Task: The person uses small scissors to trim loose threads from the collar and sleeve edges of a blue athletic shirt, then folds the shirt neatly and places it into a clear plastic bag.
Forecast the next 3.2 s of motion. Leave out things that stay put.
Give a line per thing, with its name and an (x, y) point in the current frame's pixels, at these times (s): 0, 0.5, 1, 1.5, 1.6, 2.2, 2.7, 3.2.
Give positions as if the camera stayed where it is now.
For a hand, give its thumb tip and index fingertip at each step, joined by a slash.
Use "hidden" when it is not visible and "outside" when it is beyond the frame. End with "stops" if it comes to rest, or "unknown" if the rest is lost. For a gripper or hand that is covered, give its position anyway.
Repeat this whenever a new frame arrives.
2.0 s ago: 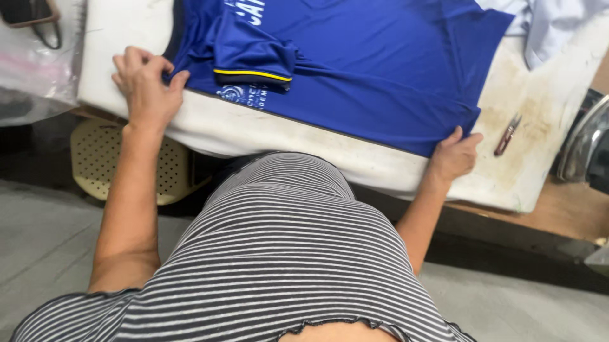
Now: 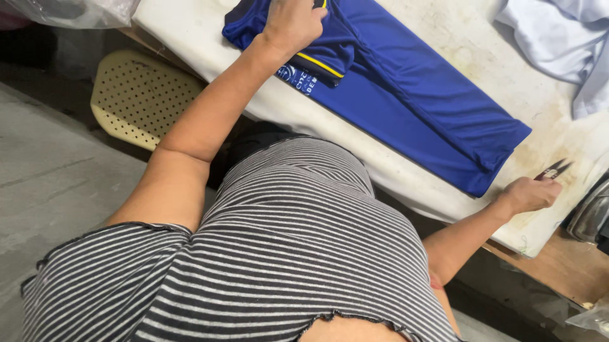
blue athletic shirt: (385, 81) (400, 83) (384, 80) (375, 83) (375, 85) (402, 81) (371, 84) (369, 84)
small red-handled thread scissors: (552, 172) outside outside outside outside outside outside outside
left hand: (331, 10)/(318, 3) (326, 12)/outside (321, 15)/outside (322, 15)/outside (322, 13)/outside (326, 5)/outside outside (325, 3)/outside
right hand: (551, 174)/(551, 169) (330, 3)/(339, 0) outside outside outside outside/(352, 12) outside/(362, 6) outside

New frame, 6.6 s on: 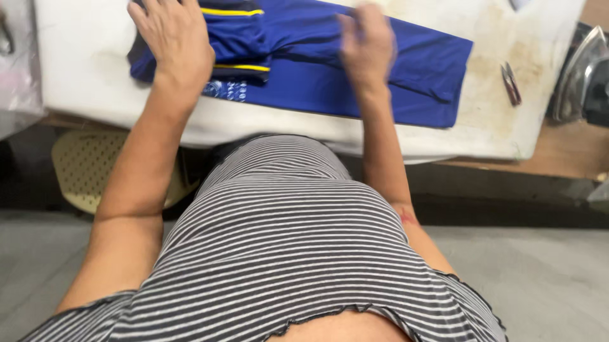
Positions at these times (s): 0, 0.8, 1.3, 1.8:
blue athletic shirt: (304, 62) (305, 60) (314, 61) (274, 51)
left hand: (200, 34)/(199, 13) (276, 52)/(276, 49) (263, 25)/(265, 18) (328, 62)/(338, 53)
right hand: (342, 26)/(353, 19) (473, 81)/(468, 75) (452, 61)/(452, 59) (399, 19)/(405, 24)

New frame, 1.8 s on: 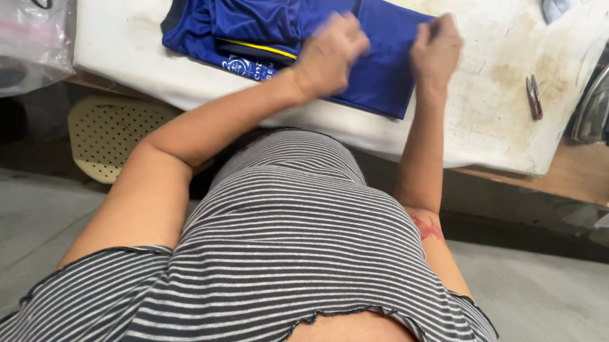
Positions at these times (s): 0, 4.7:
blue athletic shirt: (295, 43) outside
left hand: (348, 60)/(360, 51) outside
right hand: (423, 25)/(429, 31) outside

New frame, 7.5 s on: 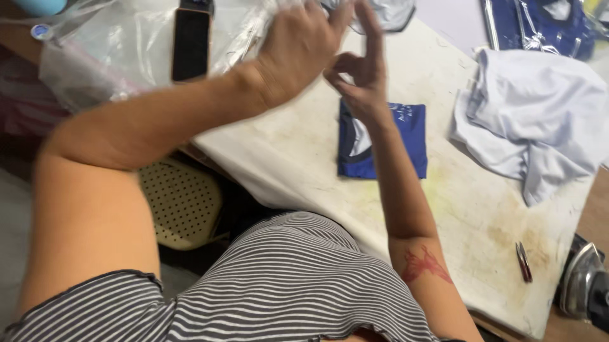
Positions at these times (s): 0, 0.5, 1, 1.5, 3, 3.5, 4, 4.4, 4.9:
blue athletic shirt: (390, 141) (390, 141) (383, 139) (443, 196) (443, 196) (443, 196) (443, 196) (415, 169) (376, 141)
clear plastic bag: hidden (315, 95) (302, 105) (314, 131) (357, 140) (361, 143) (362, 138) (357, 138) (334, 107)
left hand: (320, 29)/outside (332, 128)/(340, 117) (313, 123)/(325, 99) (331, 170)/(344, 150) (347, 166)/(360, 156) (337, 164)/(344, 155) (336, 157)/(342, 150) (344, 174)/(341, 171) (345, 171)/(344, 167)
right hand: (332, 81)/(364, 26) (356, 115)/(356, 112) (413, 147)/(419, 153) (456, 229)/(485, 224) unknown

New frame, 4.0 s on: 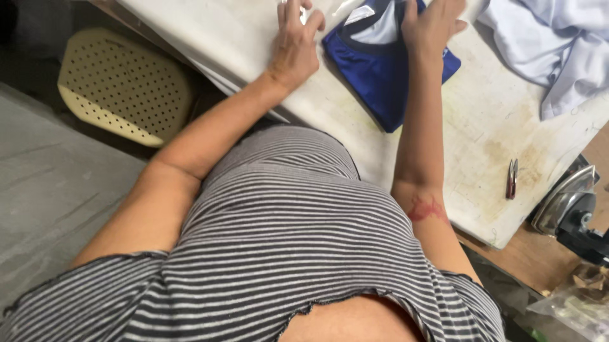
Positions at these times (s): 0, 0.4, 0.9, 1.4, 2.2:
blue athletic shirt: (388, 62) (402, 54) (367, 17) (389, 55) outside
clear plastic bag: (347, 11) (340, 11) outside outside outside
left hand: (310, 40)/(318, 30) (321, 67)/(318, 62) (323, 62)/(322, 57) (333, 41)/(346, 28) (323, 41)/(317, 18)
right hand: outside (363, 68)/(355, 40) outside (379, 100)/(394, 67) (398, 47)/(402, 33)

